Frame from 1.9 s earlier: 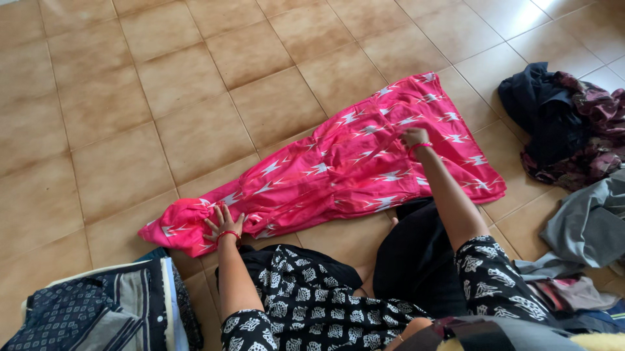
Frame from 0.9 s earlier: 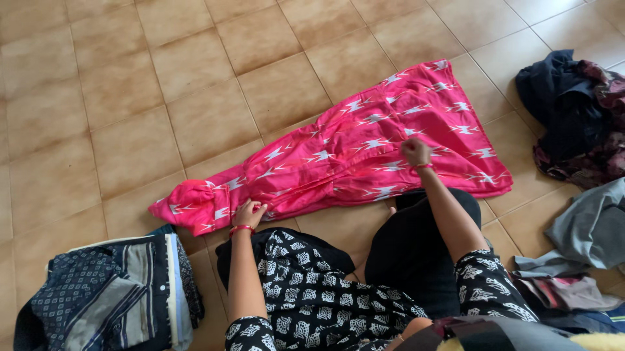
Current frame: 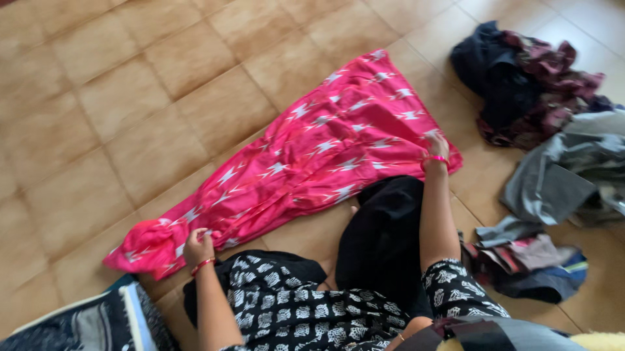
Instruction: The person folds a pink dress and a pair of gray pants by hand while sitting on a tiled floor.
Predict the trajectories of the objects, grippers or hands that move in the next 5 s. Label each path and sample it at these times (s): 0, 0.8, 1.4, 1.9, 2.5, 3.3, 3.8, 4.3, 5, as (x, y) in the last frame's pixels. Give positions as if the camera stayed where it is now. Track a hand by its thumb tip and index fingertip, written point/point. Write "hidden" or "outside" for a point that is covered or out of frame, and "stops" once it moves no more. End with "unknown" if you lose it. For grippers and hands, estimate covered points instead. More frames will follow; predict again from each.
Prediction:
pink patterned dress: (308, 171) (318, 161) (304, 174) (304, 169) (299, 173) (301, 165) (297, 172) (299, 181) (280, 181)
left hand: (207, 231)/(207, 228) (307, 200)/(308, 199) (289, 197)/(287, 190) (302, 187)/(294, 172) (317, 188)/(304, 170) (241, 183)/(227, 178) (138, 252)/(128, 274) (147, 257)/(150, 264) (218, 223)/(216, 222)
right hand: (430, 133)/(432, 131) (460, 133)/(465, 137) (417, 79)/(424, 78) (415, 120)/(437, 129) (371, 128)/(387, 113) (381, 125)/(403, 115) (273, 203)/(268, 199) (244, 222)/(243, 220) (304, 176)/(291, 165)

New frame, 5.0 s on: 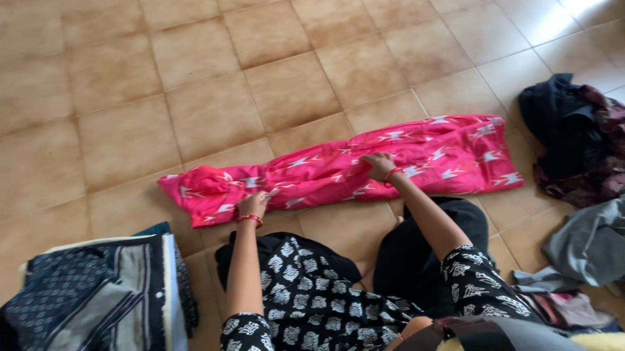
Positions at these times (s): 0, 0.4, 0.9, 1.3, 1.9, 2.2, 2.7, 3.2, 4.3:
pink patterned dress: (342, 171) (351, 168) (350, 164) (353, 163) (353, 161) (350, 172) (352, 175) (349, 168) (412, 151)
left hand: (272, 194)/(268, 193) (266, 193)/(260, 195) (337, 190)/(335, 174) (346, 174)/(331, 161) (328, 180)/(319, 163) (290, 187)/(279, 171) (204, 210)/(203, 225) (192, 197)/(193, 197) (365, 186)/(357, 168)
right hand: (367, 172)/(356, 158) (399, 153)/(395, 149) (413, 154)/(406, 144) (474, 126)/(476, 127) (449, 131)/(464, 116) (435, 138)/(446, 125) (306, 204)/(298, 189) (269, 215)/(268, 194) (404, 147)/(405, 148)

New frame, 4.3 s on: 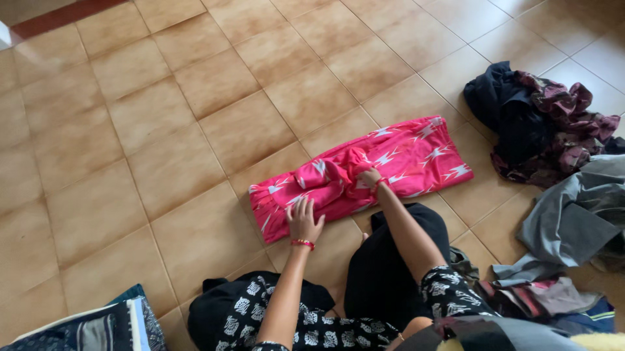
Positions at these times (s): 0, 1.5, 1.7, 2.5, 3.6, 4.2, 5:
pink patterned dress: (361, 174) (367, 172) (366, 171) (365, 173) (311, 192) (311, 191) (306, 189)
left hand: (323, 216)/(311, 200) (366, 220)/(363, 203) (370, 223)/(367, 204) (355, 206)/(341, 206) (264, 235)/(257, 238) (280, 232)/(270, 225) (277, 237)/(267, 232)
right hand: (354, 171)/(357, 171) (376, 164)/(385, 164) (361, 163)/(389, 147) (389, 150)/(389, 158) (348, 164)/(347, 161) (366, 162)/(370, 168) (357, 179)/(364, 174)

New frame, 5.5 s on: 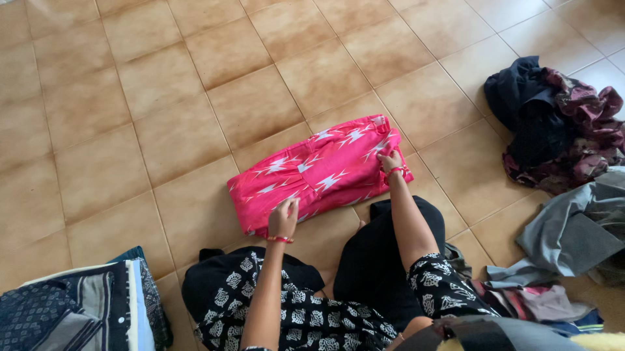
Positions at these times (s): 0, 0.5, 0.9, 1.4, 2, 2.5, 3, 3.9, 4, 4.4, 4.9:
pink patterned dress: (317, 174) (316, 171) (314, 170) (315, 176) (316, 178) (313, 179) (314, 182) (317, 183) (313, 183) (302, 186) (304, 191)
left hand: (297, 203)/(298, 200) (324, 187)/(314, 172) (319, 198)/(303, 177) (260, 211)/(232, 201) (262, 199)/(259, 189) (301, 197)/(281, 179) (309, 195)/(294, 184) (359, 206)/(341, 187) (340, 191)/(316, 178) (299, 195)/(296, 191) (299, 201)/(296, 198)
right hand: (375, 150)/(381, 147) (377, 149)/(396, 141) (337, 161)/(350, 144) (319, 178)/(321, 158) (271, 206)/(267, 191) (288, 192)/(267, 194) (296, 237)/(290, 221) (280, 205)/(280, 175) (264, 211)/(258, 179) (294, 175)/(299, 147) (335, 197)/(340, 185)

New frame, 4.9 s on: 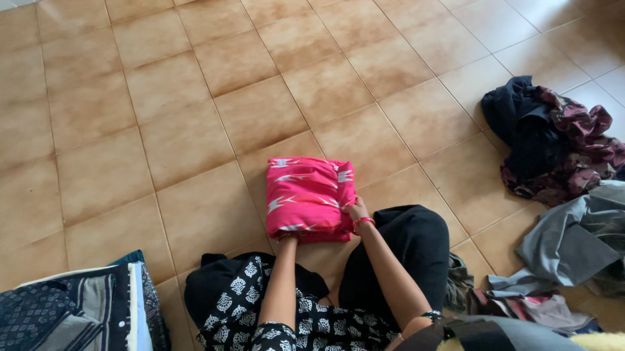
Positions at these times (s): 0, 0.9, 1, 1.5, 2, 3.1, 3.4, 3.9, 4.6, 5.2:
pink patterned dress: (310, 198) (307, 201) (307, 200) (307, 199) (309, 202) (308, 188) (305, 187) (308, 193) (293, 190) (293, 196)
left hand: (304, 208)/(301, 205) (264, 228)/(267, 224) (267, 229)/(268, 226) (317, 216)/(304, 193) (280, 214)/(263, 204) (259, 222)/(257, 224) (261, 213)/(251, 204) (252, 206)/(258, 205) (273, 238)/(266, 239) (277, 223)/(285, 225)
right hand: (340, 205)/(345, 192) (320, 226)/(323, 206) (317, 228)/(321, 207) (311, 193)/(315, 176) (326, 190)/(337, 172) (278, 133)/(286, 126) (276, 196)/(278, 178) (292, 222)/(304, 199) (303, 225)/(305, 199) (298, 226)/(301, 208)

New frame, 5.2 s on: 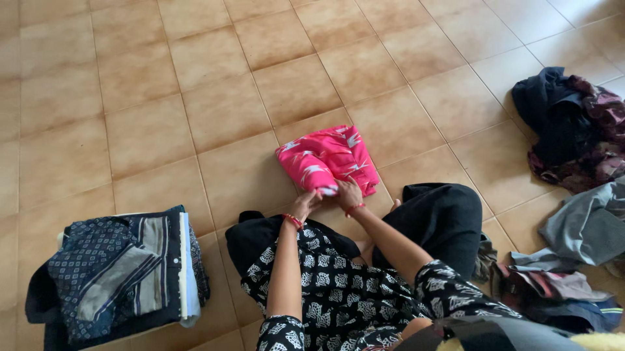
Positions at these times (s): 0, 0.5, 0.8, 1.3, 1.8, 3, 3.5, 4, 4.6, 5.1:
pink patterned dress: (328, 164) (326, 170) (356, 163) (339, 171) (336, 176) (334, 179) (332, 177) stops
left hand: (313, 186)/(320, 190) (300, 187)/(309, 186) (299, 184)/(305, 185) (287, 186)/(294, 183) (303, 183)/(297, 192) (278, 181)/(278, 186) (326, 200)/(313, 205) (337, 189)/(336, 193) (321, 204)/(321, 194) (302, 191)/(308, 186)
right hand: (331, 193)/(334, 177) (359, 161)/(348, 166) (382, 146)/(376, 150) (322, 203)/(331, 183) (360, 194)/(364, 177) (373, 229)/(381, 224) (371, 169)/(380, 165) (360, 173)/(357, 180) (371, 169)/(366, 168) (351, 164)/(352, 154)

